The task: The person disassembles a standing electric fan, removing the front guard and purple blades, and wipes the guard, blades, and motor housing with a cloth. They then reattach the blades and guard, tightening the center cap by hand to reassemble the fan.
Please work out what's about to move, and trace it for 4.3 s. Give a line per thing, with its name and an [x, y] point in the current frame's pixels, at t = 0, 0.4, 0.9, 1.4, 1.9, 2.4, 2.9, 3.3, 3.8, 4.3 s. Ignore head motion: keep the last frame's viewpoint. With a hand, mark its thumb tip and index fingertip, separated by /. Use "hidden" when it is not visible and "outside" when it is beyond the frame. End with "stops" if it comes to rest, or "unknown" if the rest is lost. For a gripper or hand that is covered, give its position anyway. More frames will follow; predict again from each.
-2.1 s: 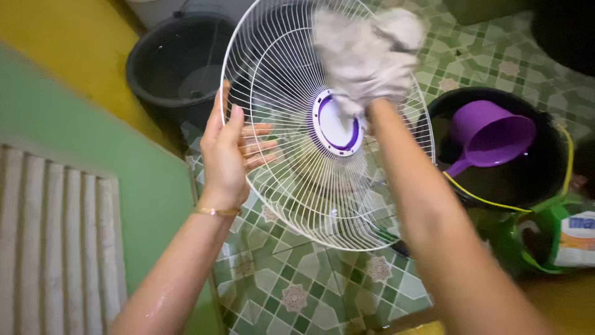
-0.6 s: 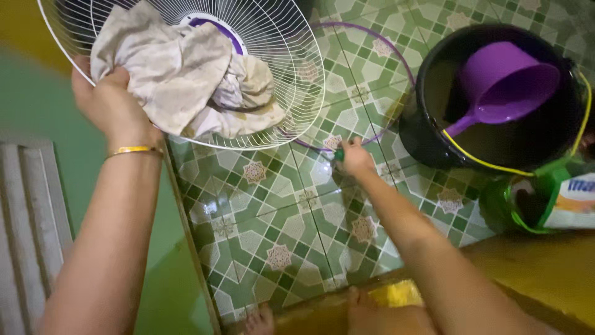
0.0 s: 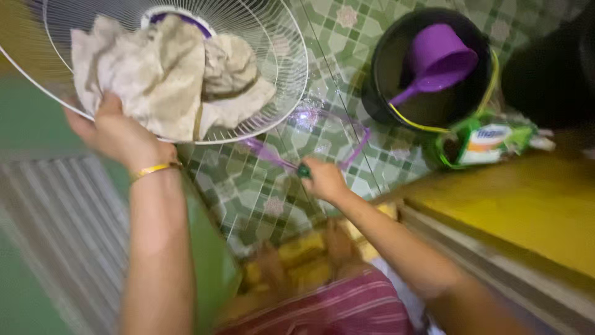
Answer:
white wire front guard with purple-ringed hub: [167, 39] [177, 147] [214, 245] outside outside outside outside outside outside outside
off-white cloth: [167, 79] [179, 193] [204, 265] outside outside outside outside outside outside outside
purple plastic rim ring: [305, 138] [340, 213] [322, 292] outside [328, 319] [305, 325] [295, 325] stops
green-handled screwdriver: [303, 171] [339, 278] outside outside outside outside outside outside outside outside
left hand: [114, 97]/[69, 85] [92, 234]/[67, 217] [110, 324]/[94, 282] outside outside outside outside outside outside outside
right hand: [304, 178]/[302, 164] [344, 276]/[347, 242] outside/[351, 322] outside outside outside outside outside outside outside

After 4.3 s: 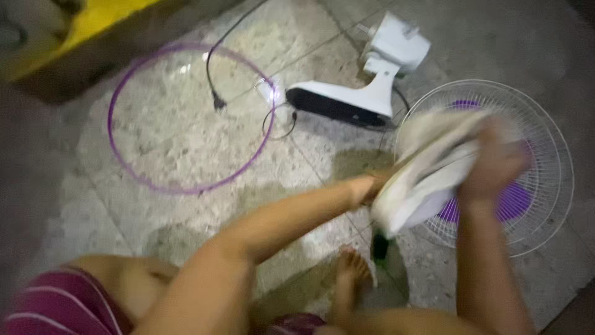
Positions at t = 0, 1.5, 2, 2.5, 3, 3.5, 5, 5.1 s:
off-white cloth: [437, 167] [285, 131] [317, 114] [310, 98] [295, 140] [331, 191] [360, 201] [360, 201]
purple plastic rim ring: [192, 118] [231, 54] [266, 76] [259, 80] [249, 87] [134, 146] [157, 146] [157, 146]
white fan base with motor: [379, 84] [379, 84] [379, 84] [379, 84] [379, 84] [379, 84] [371, 84] [366, 82]
left hand: [427, 181]/[437, 178] [261, 95]/[250, 92] [305, 138]/[302, 117] [291, 136]/[283, 143] [284, 168]/[279, 161] [207, 166]/[199, 168] [298, 79]/[260, 74] [300, 69]/[244, 52]
right hand: [427, 146]/[434, 146] [292, 115]/[281, 92] [323, 65]/[312, 82] [330, 45]/[313, 65] [296, 103]/[289, 115] [335, 195]/[335, 198] [369, 108]/[369, 113] [364, 111]/[358, 118]

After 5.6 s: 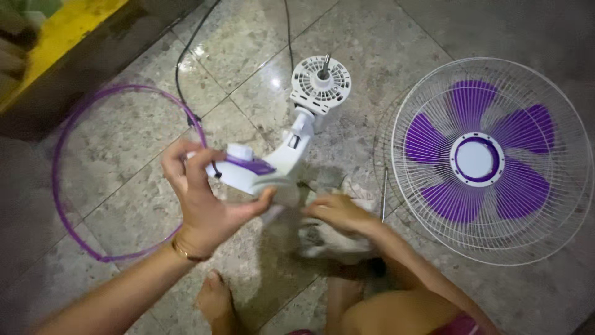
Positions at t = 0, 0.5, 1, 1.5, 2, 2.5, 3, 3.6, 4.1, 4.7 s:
white wire front guard with purple-ringed hub: [477, 160] [477, 160] [477, 160] [480, 164] [487, 47] [391, 31] outside stops
white fan base with motor: [290, 149] [299, 173] [291, 181] [291, 181] [294, 181] [296, 177] [296, 174] [298, 169] stops
purple fan blades: [477, 154] [477, 154] [477, 154] [477, 154] [477, 154] [477, 154] [481, 158] [479, 65] [364, 28] [364, 28]
left hand: [270, 191]/[217, 155] [278, 258]/[264, 226] [284, 164]/[259, 134] [273, 140]/[262, 115] [305, 82]/[308, 84] [300, 85]/[298, 84] [297, 86]/[304, 93] [291, 61]/[281, 35] [279, 103]/[255, 53] [285, 105]/[260, 55]
right hand: [306, 209]/[306, 210] [304, 191]/[308, 173] [360, 210]/[372, 197] [527, 255]/[525, 252] [580, 143]/[564, 143] [419, 70]/[414, 76] [446, 152]/[509, 135] [449, 79]/[515, 37] outside outside

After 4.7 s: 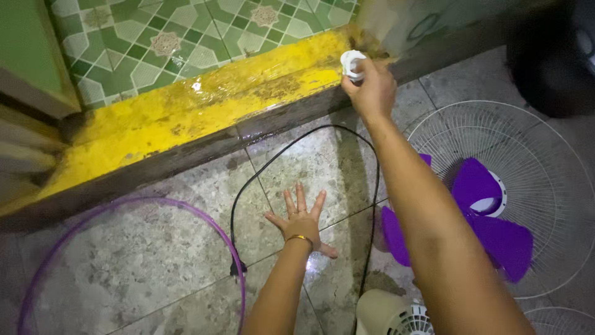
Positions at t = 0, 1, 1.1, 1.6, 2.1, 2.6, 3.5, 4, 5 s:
white wire rear guard: [553, 324] [553, 324] [553, 324] [553, 324] [553, 324] outside [394, 249] [385, 254] [391, 267]
white plastic lock nut: [353, 64] [400, 129] [457, 195] [440, 287] outside outside outside outside outside
white plastic blade cap: [351, 68] [386, 123] [439, 188] [425, 278] outside stops
left hand: [336, 261]/[323, 191] [335, 262]/[323, 192] [334, 260]/[322, 195] [386, 251]/[386, 231] [421, 279]/[420, 251] [434, 273]/[417, 251] [315, 211]/[317, 200] [305, 225]/[285, 198] outside/[402, 284]
right hand: [340, 74]/[354, 65] [382, 128]/[400, 121] [439, 192]/[457, 181] outside/[398, 324] outside outside outside outside outside

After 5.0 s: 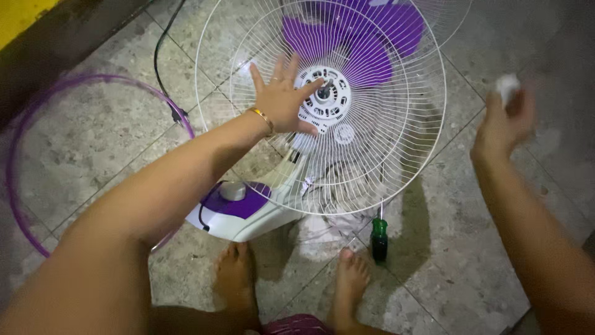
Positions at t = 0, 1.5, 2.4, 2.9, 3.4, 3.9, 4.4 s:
white plastic lock nut: [507, 88] [349, 73] [329, 92] [327, 92] [324, 93] [330, 95] [325, 92]
left hand: [314, 138]/[320, 83] [211, 79]/[213, 43] [207, 72]/[211, 37] [210, 74]/[211, 37] [209, 72]/[211, 35] [208, 73]/[209, 37] [204, 79]/[203, 43]
right hand: [485, 87]/[503, 76] [350, 90]/[363, 53] [320, 109]/[324, 75] [315, 108]/[323, 73] [330, 77]/[337, 61] [319, 104]/[332, 91] [314, 109]/[338, 91]

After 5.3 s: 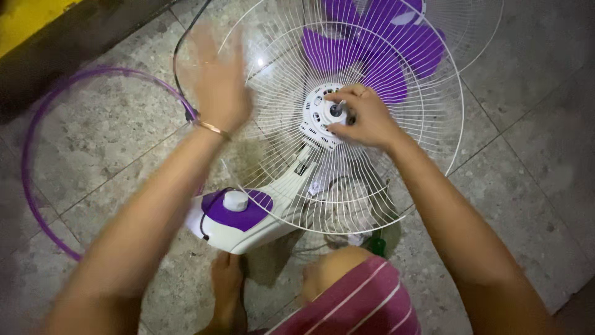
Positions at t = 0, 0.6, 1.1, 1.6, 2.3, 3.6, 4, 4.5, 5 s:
white fan base with motor: [297, 175] [297, 175] [297, 175] [295, 178] [308, 185] [294, 182] [294, 182] [297, 179] [313, 179]
white wire rear guard: [333, 110] [335, 108] [334, 110] [328, 119] [328, 119] [310, 106] [312, 107] [308, 101] [332, 101]
white plastic lock nut: [337, 111] [337, 108] [337, 108] [337, 105] [318, 101] [316, 108] [284, 119] [274, 228] [322, 235]
left hand: [245, 90]/[241, 31] [316, 142]/[313, 94] [317, 144]/[314, 96] [225, 237]/[226, 180] [282, 257]/[291, 231] [311, 163]/[306, 95] [296, 127]/[288, 107] [258, 280]/[286, 249] [322, 291]/[354, 263]
right hand: [326, 131]/[329, 98] [331, 131]/[335, 100] [340, 132]/[333, 98] [332, 126]/[332, 95] [304, 114]/[325, 89] [311, 132]/[319, 87] [446, 76]/[478, 65] [380, 190]/[378, 157] [381, 195]/[383, 169]

